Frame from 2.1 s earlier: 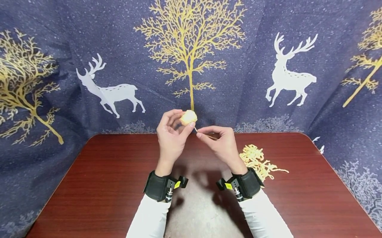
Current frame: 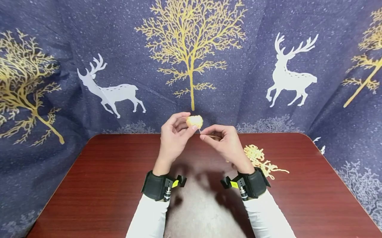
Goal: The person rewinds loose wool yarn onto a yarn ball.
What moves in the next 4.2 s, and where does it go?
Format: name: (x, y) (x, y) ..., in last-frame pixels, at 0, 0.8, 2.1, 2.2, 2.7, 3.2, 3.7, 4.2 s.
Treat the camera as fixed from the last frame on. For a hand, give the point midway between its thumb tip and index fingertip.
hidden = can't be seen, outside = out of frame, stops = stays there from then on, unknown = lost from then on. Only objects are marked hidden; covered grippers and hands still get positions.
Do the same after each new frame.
small yellow yarn ball: (195, 122) (205, 149) (201, 126) (201, 125) (196, 126) (206, 150) (205, 136) (196, 120)
left hand: (193, 122) (204, 147) (200, 127) (199, 126) (197, 127) (207, 151) (203, 136) (195, 120)
right hand: (201, 136) (207, 134) (205, 132) (203, 133) (201, 137) (211, 133) (209, 134) (201, 136)

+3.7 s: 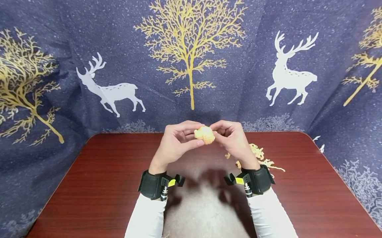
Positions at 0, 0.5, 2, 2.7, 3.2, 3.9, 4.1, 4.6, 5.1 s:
small yellow yarn ball: (205, 135) (196, 119) (196, 122) (202, 134) (210, 142) (198, 123) (195, 122) (205, 138) (209, 138)
left hand: (203, 135) (195, 119) (194, 123) (202, 134) (209, 143) (197, 124) (196, 122) (206, 138) (207, 138)
right hand: (208, 133) (201, 135) (205, 134) (207, 132) (213, 129) (203, 135) (202, 137) (212, 129) (211, 129)

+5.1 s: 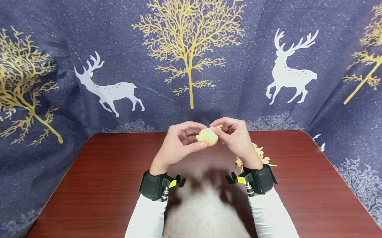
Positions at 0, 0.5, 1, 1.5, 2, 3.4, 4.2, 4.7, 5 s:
small yellow yarn ball: (208, 137) (197, 120) (200, 132) (208, 141) (197, 122) (205, 135) (193, 124) (208, 150) (206, 145)
loose tangled yellow yarn: (257, 156) (257, 156) (258, 156) (255, 159) (257, 156) (257, 157) (256, 156) (251, 160) (253, 159)
left hand: (206, 138) (195, 121) (203, 133) (206, 142) (192, 123) (201, 137) (194, 123) (208, 150) (204, 145)
right hand: (211, 128) (201, 134) (206, 132) (211, 131) (202, 135) (208, 128) (203, 134) (213, 128) (210, 129)

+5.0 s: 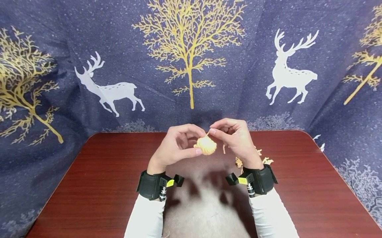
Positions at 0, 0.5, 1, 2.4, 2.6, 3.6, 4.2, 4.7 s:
small yellow yarn ball: (206, 145) (188, 116) (194, 126) (181, 112) (180, 115) (208, 156) (192, 120) (194, 124)
loose tangled yellow yarn: (253, 159) (257, 157) (254, 158) (254, 158) (254, 158) (245, 162) (254, 157) (254, 157)
left hand: (204, 145) (182, 118) (196, 126) (177, 114) (178, 114) (205, 155) (185, 121) (193, 124)
right hand: (210, 130) (204, 134) (204, 135) (206, 132) (204, 135) (217, 123) (201, 136) (201, 138)

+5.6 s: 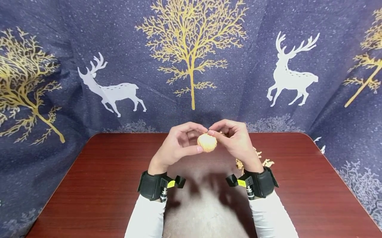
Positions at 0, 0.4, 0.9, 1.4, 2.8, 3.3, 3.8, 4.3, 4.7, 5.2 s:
small yellow yarn ball: (207, 142) (197, 123) (196, 128) (208, 150) (197, 129) (210, 152) (202, 136) (185, 115) (197, 130) (210, 157)
loose tangled yellow yarn: (253, 161) (255, 158) (255, 158) (244, 163) (241, 164) (238, 162) (237, 162) (236, 165) (229, 163) (231, 162)
left hand: (205, 141) (195, 123) (196, 129) (206, 151) (197, 131) (209, 153) (199, 138) (183, 118) (196, 132) (208, 157)
right hand: (210, 132) (203, 136) (202, 136) (211, 132) (204, 135) (215, 126) (210, 130) (201, 139) (206, 135) (218, 125)

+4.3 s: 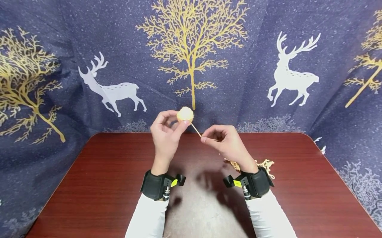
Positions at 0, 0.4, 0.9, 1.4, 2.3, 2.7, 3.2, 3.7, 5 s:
small yellow yarn ball: (186, 115) (197, 130) (211, 157) (199, 133) (195, 128) (204, 143) (214, 157) (199, 129) (210, 153)
loose tangled yellow yarn: (236, 165) (229, 163) (232, 163) (229, 162) (228, 161) (229, 162) (233, 161) (227, 161) (229, 163)
left hand: (183, 118) (196, 132) (208, 157) (196, 134) (194, 130) (202, 146) (211, 157) (194, 132) (209, 154)
right hand: (201, 139) (206, 135) (219, 125) (208, 131) (205, 134) (216, 126) (223, 120) (206, 133) (217, 126)

